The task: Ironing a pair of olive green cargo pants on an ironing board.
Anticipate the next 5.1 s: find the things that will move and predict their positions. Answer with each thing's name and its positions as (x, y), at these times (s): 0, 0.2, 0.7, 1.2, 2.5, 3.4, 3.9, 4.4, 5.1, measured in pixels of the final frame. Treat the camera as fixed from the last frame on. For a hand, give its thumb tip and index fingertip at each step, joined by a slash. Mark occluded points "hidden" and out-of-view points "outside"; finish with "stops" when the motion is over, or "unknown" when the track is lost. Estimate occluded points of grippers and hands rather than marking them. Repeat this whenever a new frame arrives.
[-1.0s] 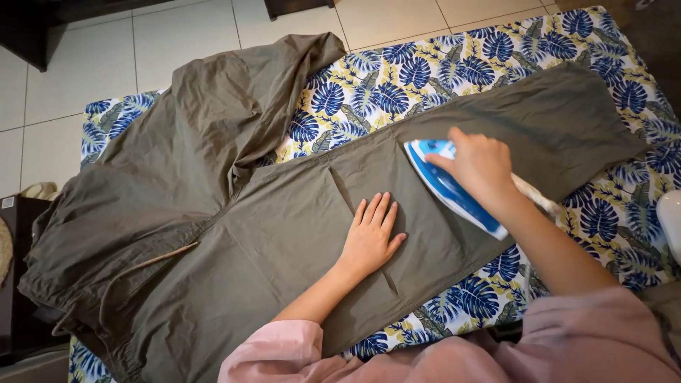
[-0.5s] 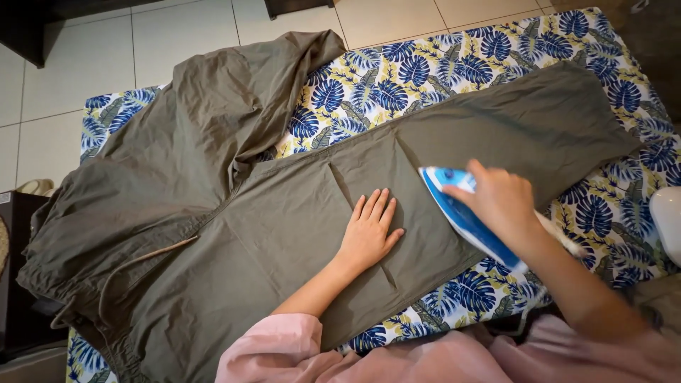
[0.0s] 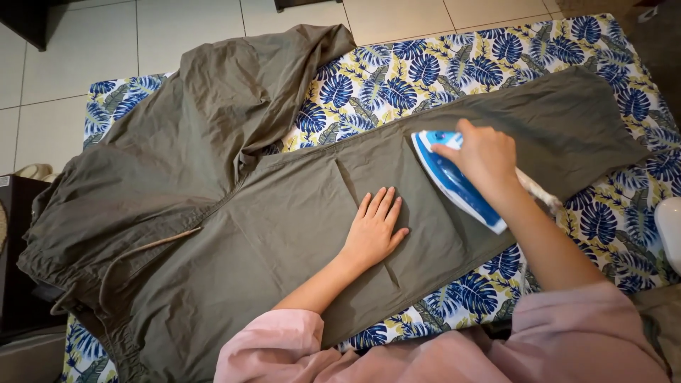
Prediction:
blue and white steam iron: (460, 181) (454, 168) (483, 224) (451, 171) (531, 155) (515, 131) (482, 127) (491, 127) (507, 136)
right hand: (433, 149)/(464, 138) (426, 137)/(456, 124) (456, 194)/(488, 185) (424, 141)/(452, 127) (513, 119)/(548, 114) (487, 123)/(503, 98) (456, 127)/(467, 99) (464, 124)/(477, 98) (484, 105)/(512, 92)

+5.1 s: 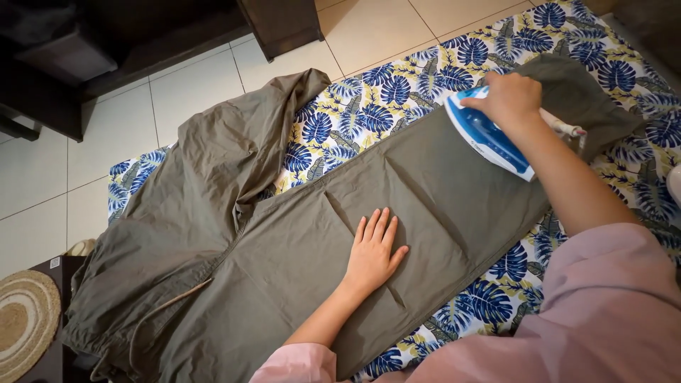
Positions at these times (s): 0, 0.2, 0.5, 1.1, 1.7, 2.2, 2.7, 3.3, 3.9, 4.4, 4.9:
blue and white steam iron: (491, 132) (497, 139) (498, 158) (428, 152) (476, 197) (488, 198) (390, 216) (392, 225) (388, 223) (405, 245) (381, 217)
left hand: (405, 247)/(393, 216) (406, 247)/(393, 216) (406, 245)/(394, 215) (406, 247)/(394, 215) (406, 248)/(393, 216) (392, 235)/(381, 209) (324, 206)/(311, 187) stops
right hand: (459, 107)/(485, 88) (469, 106)/(501, 90) (465, 130)/(494, 110) (395, 126)/(418, 106) (441, 175)/(463, 147) (503, 193)/(489, 168) (390, 203)/(380, 172) (391, 209)/(381, 181) (387, 208)/(379, 180) (409, 232)/(401, 200) (381, 201)/(376, 173)

